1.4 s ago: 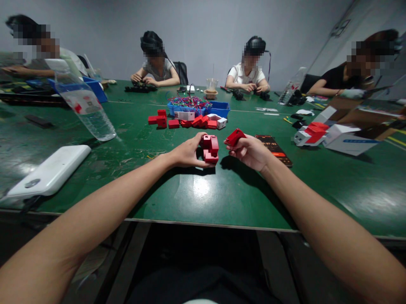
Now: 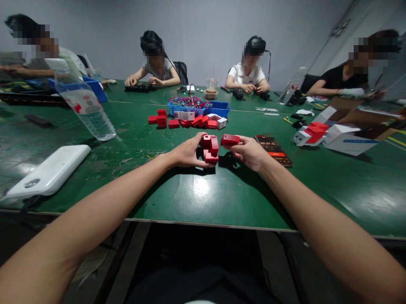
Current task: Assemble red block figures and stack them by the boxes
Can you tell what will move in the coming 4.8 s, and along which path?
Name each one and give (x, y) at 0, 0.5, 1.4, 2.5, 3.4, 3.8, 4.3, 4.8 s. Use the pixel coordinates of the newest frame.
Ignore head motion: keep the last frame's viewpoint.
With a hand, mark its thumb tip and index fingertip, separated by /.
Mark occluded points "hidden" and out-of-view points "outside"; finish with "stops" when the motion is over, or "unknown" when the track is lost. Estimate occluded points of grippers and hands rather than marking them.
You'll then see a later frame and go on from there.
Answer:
right hand: (227, 150)/(224, 139) (221, 146)/(225, 143) (222, 144)/(229, 146) (222, 149)/(225, 141) (223, 147)/(225, 140) (223, 152)/(225, 141) (224, 146)/(229, 135) (228, 149)/(228, 135)

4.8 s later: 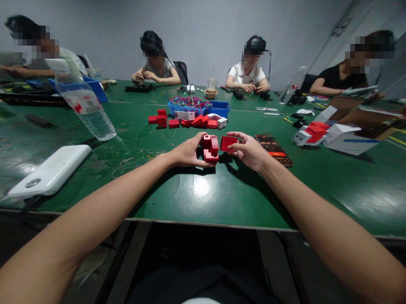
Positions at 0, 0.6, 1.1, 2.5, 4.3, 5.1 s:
red block assembly: (211, 149) (210, 149) (211, 150) (211, 149) (217, 155) (216, 156)
red rectangular block: (228, 144) (229, 143) (230, 142) (233, 145) (210, 150) (215, 143)
right hand: (228, 149)/(229, 134) (225, 149)/(229, 140) (222, 150)/(227, 143) (220, 151)/(227, 144) (209, 161)/(206, 144) (212, 153)/(213, 141)

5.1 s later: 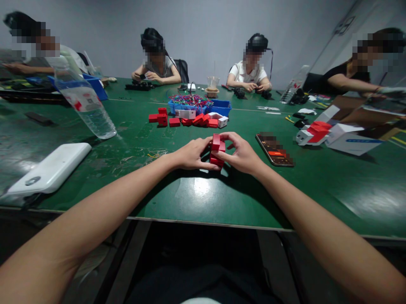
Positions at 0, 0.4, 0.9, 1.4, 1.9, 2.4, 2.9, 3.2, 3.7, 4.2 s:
red block assembly: (218, 155) (217, 154) (217, 154) (217, 156) (213, 150) (215, 147) (215, 145) (214, 149) stops
red rectangular block: (216, 142) (218, 143) (218, 145) (219, 145) (212, 138) (214, 134) (215, 136) stops
left hand: (218, 171)/(219, 144) (218, 170)/(224, 132) (215, 168)/(224, 137) (217, 156)/(216, 137) (215, 145)/(216, 134) (221, 147)/(214, 130) (223, 154)/(217, 134) (224, 148)/(216, 137) (224, 147)/(216, 140) (222, 142)/(215, 138)
right hand: (214, 152)/(215, 139) (217, 153)/(216, 141) (218, 152)/(216, 140) (218, 153)/(217, 141) (213, 157)/(211, 138) (216, 154)/(217, 126) (213, 159)/(213, 130) (213, 157)/(212, 134) (211, 157)/(211, 138) (211, 154)/(210, 139)

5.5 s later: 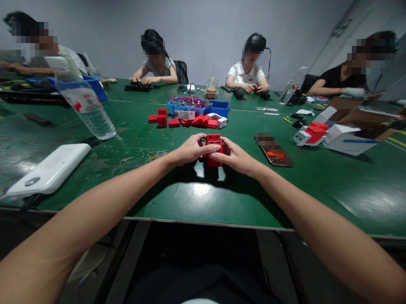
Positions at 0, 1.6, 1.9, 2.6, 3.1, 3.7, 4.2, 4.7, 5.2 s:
red block assembly: (214, 152) (216, 154) (210, 160) (210, 157) (211, 156) (214, 159) (211, 153) stops
left hand: (221, 148)/(216, 142) (216, 134)/(216, 141) (209, 132)/(214, 146) (209, 131)/(213, 149) unknown
right hand: (211, 155)/(209, 141) (213, 162)/(209, 138) (203, 165)/(197, 143) (205, 164)/(197, 143) (206, 162)/(199, 142) (217, 152)/(212, 143) (199, 169)/(205, 136) (199, 168)/(207, 139) (199, 167)/(207, 140)

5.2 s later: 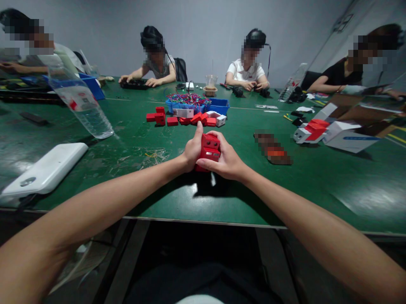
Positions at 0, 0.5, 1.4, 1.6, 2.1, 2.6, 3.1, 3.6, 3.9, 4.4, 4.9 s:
red block assembly: (209, 154) (207, 153) (204, 147) (205, 145) (213, 146) stops
left hand: (200, 120)/(211, 143) (198, 121)/(215, 140) (209, 127)/(215, 137) (212, 134)/(214, 137) (218, 149)/(212, 133) (219, 149)/(213, 135) (219, 147)/(212, 134) (217, 146)/(212, 134) (218, 147)/(212, 134) (216, 147)/(214, 134) (216, 152)/(213, 135)
right hand: (196, 165)/(204, 138) (197, 178)/(204, 130) (205, 158)/(207, 131) (203, 159)/(208, 129) (205, 160)/(209, 132) (204, 159)/(209, 133) (204, 158)/(209, 132) (207, 156)/(208, 130) (207, 157)/(209, 131) (206, 155)/(208, 132) (205, 161)/(209, 132)

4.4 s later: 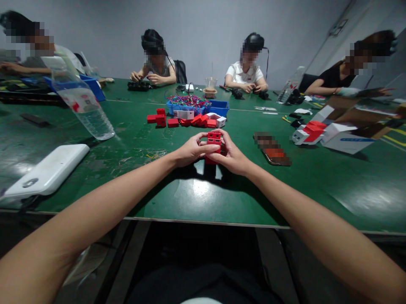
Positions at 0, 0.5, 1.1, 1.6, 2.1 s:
left hand: (218, 148)/(215, 136) (219, 153)/(215, 137) (219, 155)/(215, 137) (220, 152)/(215, 138) (221, 161)/(217, 136)
right hand: (209, 156)/(211, 134) (207, 162)/(211, 134) (207, 161)/(211, 134) (205, 159)/(210, 133) (206, 164)/(208, 137)

